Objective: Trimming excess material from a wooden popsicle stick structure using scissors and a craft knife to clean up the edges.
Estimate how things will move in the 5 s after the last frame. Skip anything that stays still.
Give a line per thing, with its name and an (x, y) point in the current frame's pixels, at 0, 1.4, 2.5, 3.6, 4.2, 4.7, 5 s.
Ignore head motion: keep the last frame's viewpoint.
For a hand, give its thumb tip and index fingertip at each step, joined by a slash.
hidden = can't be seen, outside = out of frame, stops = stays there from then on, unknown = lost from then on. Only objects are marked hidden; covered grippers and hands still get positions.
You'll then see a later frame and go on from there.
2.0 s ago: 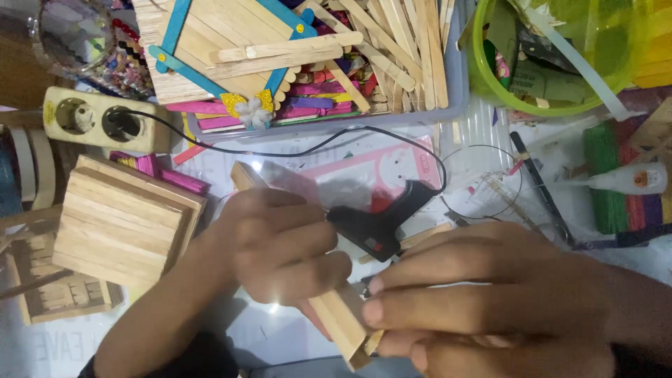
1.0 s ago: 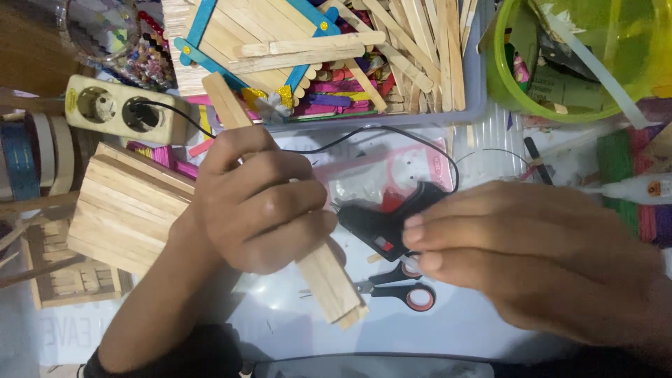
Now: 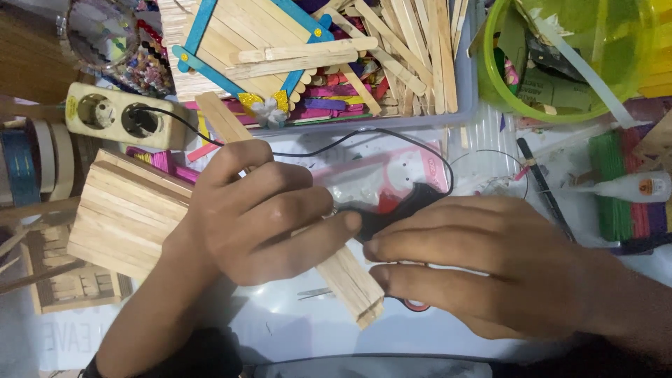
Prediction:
long hollow square tube of popsicle sticks: (286, 208) (357, 243) (381, 216) (469, 119) (458, 74) (258, 230) (343, 227)
left hand: (341, 215)/(353, 219) (369, 241)/(398, 252) (380, 215)/(419, 209) (361, 189)/(404, 167) (316, 167)/(310, 117) (306, 240)/(299, 226) (362, 264)/(371, 220)
right hand: (402, 280)/(381, 276) (409, 240)/(400, 200) (445, 173)/(441, 145) (486, 122)/(456, 101) (638, 4)/(583, 35) (473, 146)/(467, 111) (409, 237)/(394, 212)

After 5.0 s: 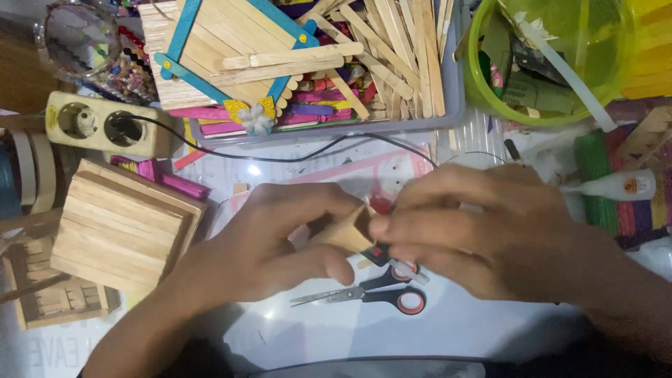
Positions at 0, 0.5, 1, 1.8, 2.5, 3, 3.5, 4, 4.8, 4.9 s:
long hollow square tube of popsicle sticks: (331, 237) (340, 241) (341, 234) (336, 235) (336, 234) (319, 234) (272, 193) (224, 176) (221, 161) (222, 161)
left hand: (350, 276)/(359, 229) (365, 267)/(363, 241) (361, 225)/(370, 236) (362, 215)/(371, 232) (366, 214)/(375, 223) (363, 204)/(366, 214) (243, 111)/(305, 142) (99, 88)/(169, 75) (79, 74)/(148, 80) (83, 73)/(150, 82)
right hand: (398, 245)/(382, 221) (402, 228)/(387, 239) (386, 226)/(385, 221) (386, 221)/(383, 214) (390, 218)/(392, 214) (386, 202)/(388, 199) (496, 146)/(521, 117) (478, 143)/(488, 144) (474, 131)/(474, 124) (485, 125)/(467, 108)

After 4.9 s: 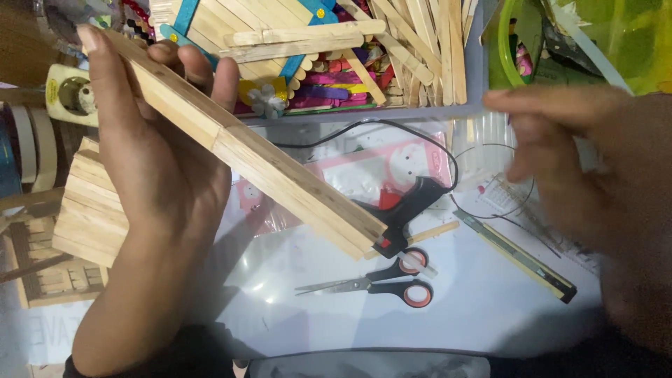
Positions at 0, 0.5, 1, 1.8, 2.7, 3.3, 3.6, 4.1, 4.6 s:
long hollow square tube of popsicle sticks: (233, 145) (272, 155) (310, 168) (309, 192) (288, 210) (260, 159) (347, 164) (345, 202) (364, 161)
left hand: (84, 42)/(156, 57) (150, 48)/(197, 74) (207, 227)/(85, 5) (369, 228)/(378, 230) (324, 226)/(344, 230) (330, 220)/(347, 258) (330, 261)/(327, 268) (266, 240)/(257, 215) (250, 166)/(260, 168)
right hand: (514, 116)/(495, 96) (394, 242)/(373, 229) (417, 279)/(410, 218) (391, 307)/(375, 263) (418, 332)/(379, 312) (404, 318)/(381, 305) (421, 244)/(433, 224) (418, 192)/(419, 155) (425, 198)/(428, 135)

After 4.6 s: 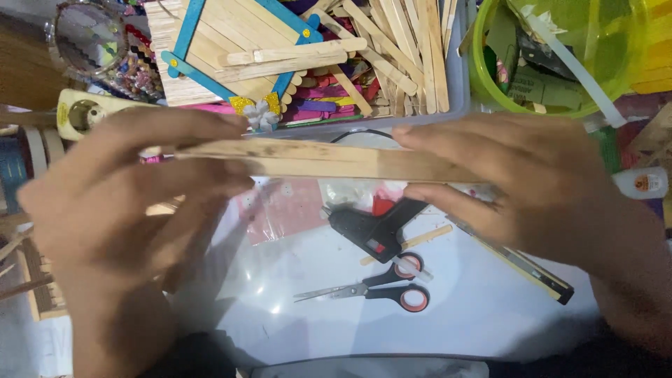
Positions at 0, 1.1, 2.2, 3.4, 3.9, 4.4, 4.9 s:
long hollow square tube of popsicle sticks: (341, 164) (327, 245) (294, 234) (279, 232) (275, 237) (272, 230) (287, 247)
left hand: (231, 170)/(241, 172) (338, 254)/(365, 230) (347, 287)/(365, 239) (359, 300)/(364, 237) (362, 300)/(361, 239) (362, 293)/(353, 234) (313, 318)/(359, 252)
right hand: (406, 198)/(402, 138) (418, 316)/(414, 311) (438, 306)/(383, 275) (410, 302)/(382, 285) (405, 308)/(386, 296) (415, 308)/(399, 287) outside/(398, 326)

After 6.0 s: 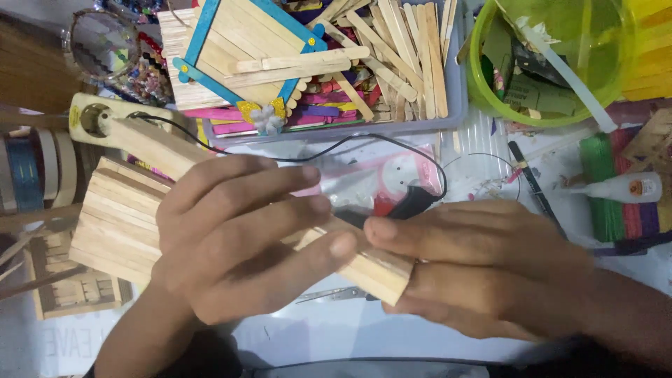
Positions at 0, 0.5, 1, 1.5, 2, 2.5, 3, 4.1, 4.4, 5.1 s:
long hollow square tube of popsicle sticks: (260, 208) (287, 221) (283, 215) (294, 210) (303, 235) (308, 237) (288, 229) (276, 211) (276, 210) (318, 239)
left hand: (335, 221)/(350, 229) (343, 217)/(356, 213) (328, 203)/(352, 189) (353, 210)/(347, 169) (376, 286)/(354, 218) (369, 276)/(357, 220) (340, 275)/(329, 220) (365, 246)/(358, 197) (370, 226)/(374, 193) (355, 275)/(377, 223)
right hand: (393, 302)/(399, 277) (414, 240)/(404, 241) (428, 195)/(405, 214) (413, 191)/(390, 207) (420, 238)/(398, 247) (417, 242)/(401, 246) (416, 242)/(395, 234) (405, 231)/(385, 206) (412, 216)/(391, 202) (412, 256)/(402, 262)

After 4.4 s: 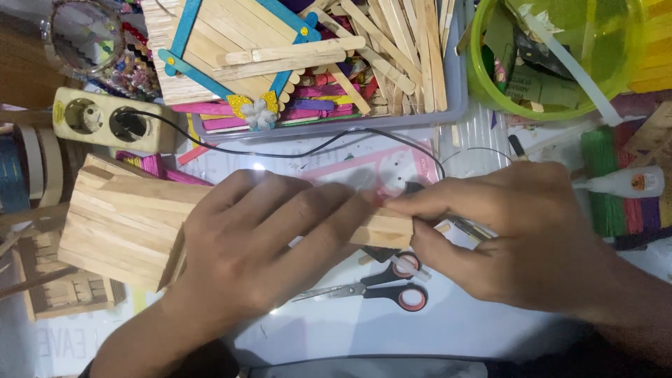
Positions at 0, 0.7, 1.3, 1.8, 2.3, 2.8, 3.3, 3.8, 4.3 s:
long hollow square tube of popsicle sticks: (268, 210) (312, 241) (318, 245) (328, 255) (331, 242) (337, 223) (338, 218) (345, 207) (365, 179)
left hand: (367, 228)/(371, 192) (352, 279)/(374, 223) (343, 268)/(375, 219) (342, 219)/(392, 209) (359, 223)/(374, 225) (365, 231)/(380, 167) (359, 236)/(377, 179) (349, 232)/(371, 167) (339, 221)/(357, 150)
right hand: (411, 215)/(389, 200) (411, 258)/(401, 264) (397, 259)/(402, 252) (399, 226)/(403, 198) (394, 230)/(397, 203) (421, 167)/(430, 153) (416, 215)/(398, 212) (441, 191)/(423, 177) (457, 147)/(457, 124)

